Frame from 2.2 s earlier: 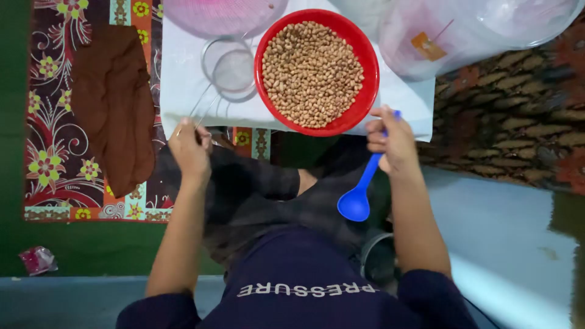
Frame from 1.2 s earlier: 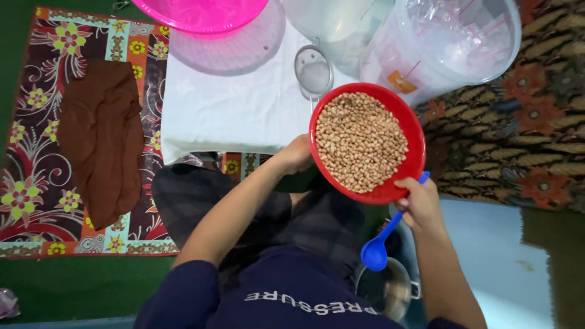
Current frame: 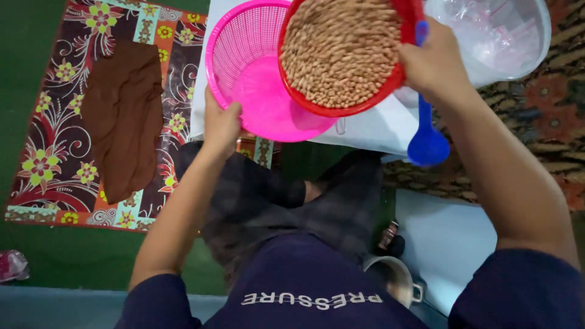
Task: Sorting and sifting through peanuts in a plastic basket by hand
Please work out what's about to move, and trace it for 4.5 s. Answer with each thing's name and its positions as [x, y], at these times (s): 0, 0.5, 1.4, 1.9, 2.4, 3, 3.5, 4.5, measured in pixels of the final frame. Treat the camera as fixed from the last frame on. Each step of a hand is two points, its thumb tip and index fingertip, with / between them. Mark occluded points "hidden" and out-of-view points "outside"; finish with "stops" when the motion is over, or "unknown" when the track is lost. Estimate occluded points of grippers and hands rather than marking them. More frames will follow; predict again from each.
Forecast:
red plastic bowl: [350, 44] [285, 20] [412, 149] [411, 180] [408, 169] [418, 142] [422, 89] [404, 84]
blue plastic ladle: [425, 105] [381, 40] [451, 204] [447, 232] [445, 217] [447, 194] [462, 135] [417, 103]
pink plastic basket: [270, 73] [275, 75] [252, 59] [252, 59] [252, 59] [252, 59] [252, 59] [246, 64]
pile of peanuts: [340, 50] [273, 88] [246, 91] [246, 91] [246, 91] [246, 91] [246, 91] [245, 76]
left hand: [238, 107]/[219, 77] [236, 113]/[225, 89] [212, 42]/[175, 11] unknown
right hand: [396, 49]/[389, 42] [341, 41]/outside [427, 200]/[431, 196] [417, 229]/[423, 215] [409, 220]/[414, 207] [406, 201]/[409, 192] [392, 151]/[392, 148] [401, 136]/[415, 134]

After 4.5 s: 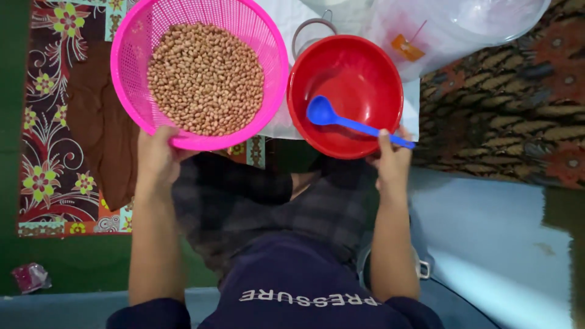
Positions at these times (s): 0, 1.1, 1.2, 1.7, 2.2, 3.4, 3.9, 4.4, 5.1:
red plastic bowl: [345, 96] [210, 16] stops
blue plastic ladle: [355, 125] [207, 8] stops
small metal strainer: [312, 37] [331, 42] [332, 40] [325, 43] [347, 56] [271, 98] outside hidden hidden
pink plastic basket: [199, 69] [191, 168] [204, 177] [246, 161] [270, 120] [303, 72] stops
pile of peanuts: [205, 80] [198, 168] [208, 176] [245, 161] [266, 124] [299, 78] [299, 78] [290, 77] [290, 76]
left hand: [179, 122]/[164, 112] [158, 236]/[151, 224] [167, 241]/[162, 227] [201, 218]/[198, 204] [233, 176]/[225, 159] [254, 100]/[240, 81] outside [200, 44]/[196, 34] [220, 242]/[220, 219]
right hand: [380, 128]/[397, 123] [323, 83]/[322, 60] [328, 68]/[327, 43] [315, 68]/[319, 37] [341, 88]/[348, 90] [279, 135]/[277, 126] [322, 102]/[328, 76] [272, 107]/[298, 48] [327, 26]/[344, 25]

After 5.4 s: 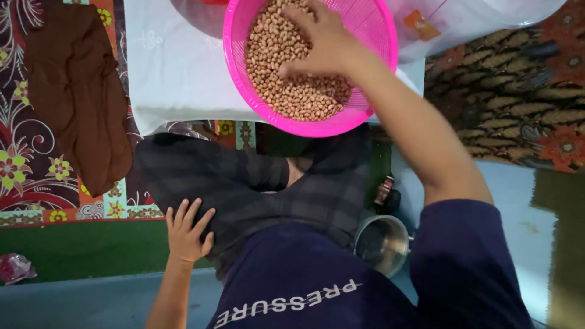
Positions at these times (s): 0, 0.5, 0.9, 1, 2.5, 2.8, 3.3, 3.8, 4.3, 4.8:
left hand: [213, 232]/[214, 210] [200, 206]/[196, 187] [148, 64]/[129, 41] [157, 32]/[129, 13] [165, 23]/[130, 1] [165, 20]/outside [164, 22]/[128, 2] stops
right hand: [282, 82]/[284, 9] [317, 41]/[305, 18] [325, 82]/[312, 62] [309, 56]/[304, 22] [299, 75]/[277, 38] [301, 114]/[277, 108] [262, 74]/[258, 51] [290, 64]/[274, 40] [296, 55]/[286, 26] [319, 53]/[309, 52]

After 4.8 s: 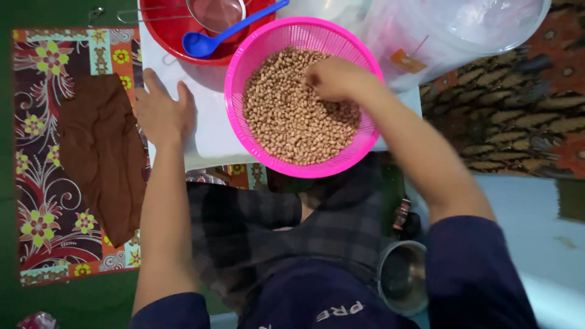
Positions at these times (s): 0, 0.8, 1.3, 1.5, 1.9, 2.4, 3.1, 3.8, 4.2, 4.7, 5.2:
right hand: [320, 91]/[311, 91] [283, 125]/[276, 110] [290, 106]/[279, 92] [306, 136]/[292, 128] [292, 119]/[280, 95] [306, 98]/[295, 89] [299, 121]/[269, 104] [306, 96]/[286, 89] [324, 95]/[326, 97] [318, 120]/[312, 116] [324, 122]/[322, 120]

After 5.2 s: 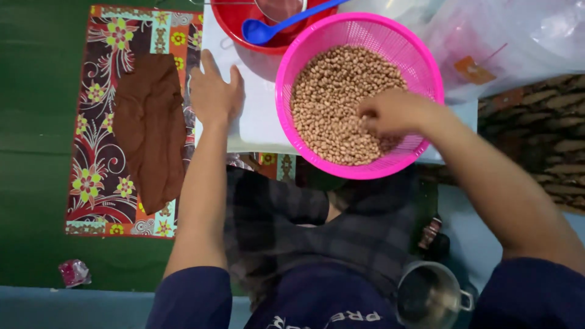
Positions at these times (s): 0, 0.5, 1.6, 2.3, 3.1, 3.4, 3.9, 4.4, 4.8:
right hand: [367, 123]/[364, 122] [356, 128]/[345, 125] [340, 120]/[336, 117] [331, 125]/[306, 96] [361, 136]/[350, 132] [348, 96]/[332, 70] [343, 145]/[328, 149] [329, 109]/[313, 79] [372, 100]/[365, 104]

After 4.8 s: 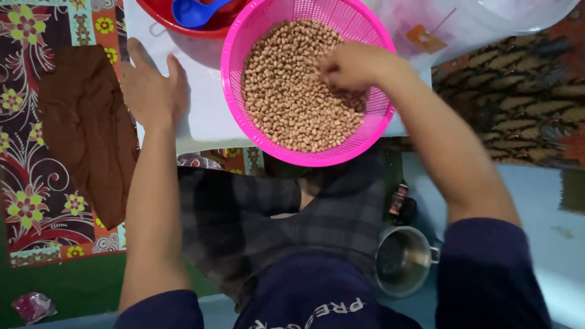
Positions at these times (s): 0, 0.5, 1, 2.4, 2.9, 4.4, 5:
pile of peanuts: [302, 86] [301, 85] [305, 82] [298, 91] [299, 91] [295, 96] [302, 105]
right hand: [331, 80]/[324, 85] [331, 108]/[322, 108] [311, 138]/[288, 126] [313, 88]/[314, 84] [311, 104]/[309, 99] [289, 92]/[274, 64] [273, 98]/[271, 99]

